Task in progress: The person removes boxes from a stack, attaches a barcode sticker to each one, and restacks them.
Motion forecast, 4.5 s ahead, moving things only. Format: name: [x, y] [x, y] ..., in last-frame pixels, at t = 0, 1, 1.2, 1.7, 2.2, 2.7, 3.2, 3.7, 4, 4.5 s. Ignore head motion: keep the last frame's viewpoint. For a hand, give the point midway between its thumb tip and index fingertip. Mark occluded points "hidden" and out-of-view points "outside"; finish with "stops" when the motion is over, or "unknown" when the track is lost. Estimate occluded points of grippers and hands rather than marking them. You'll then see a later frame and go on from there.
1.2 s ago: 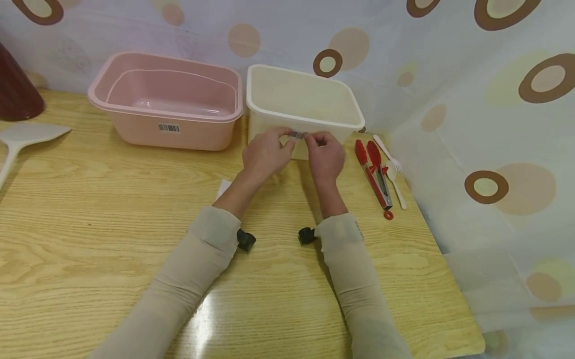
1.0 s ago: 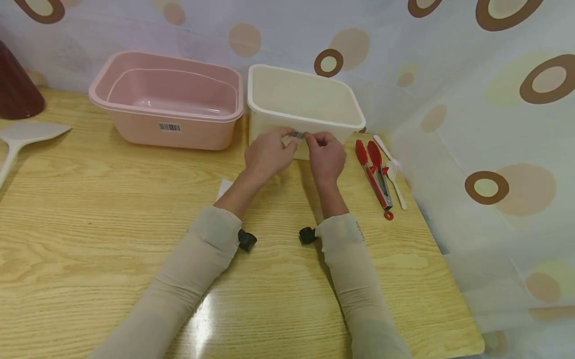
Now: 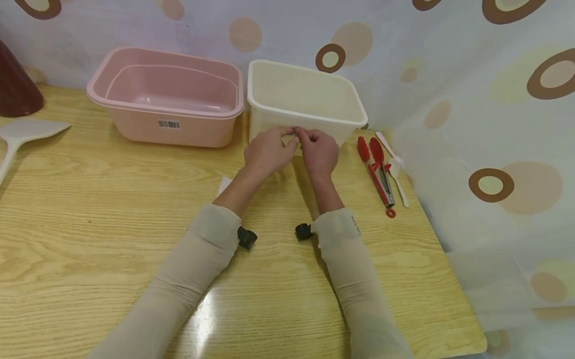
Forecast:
right hand: [304, 134] [300, 135] [301, 135] [305, 136] [312, 138] [314, 140] stops

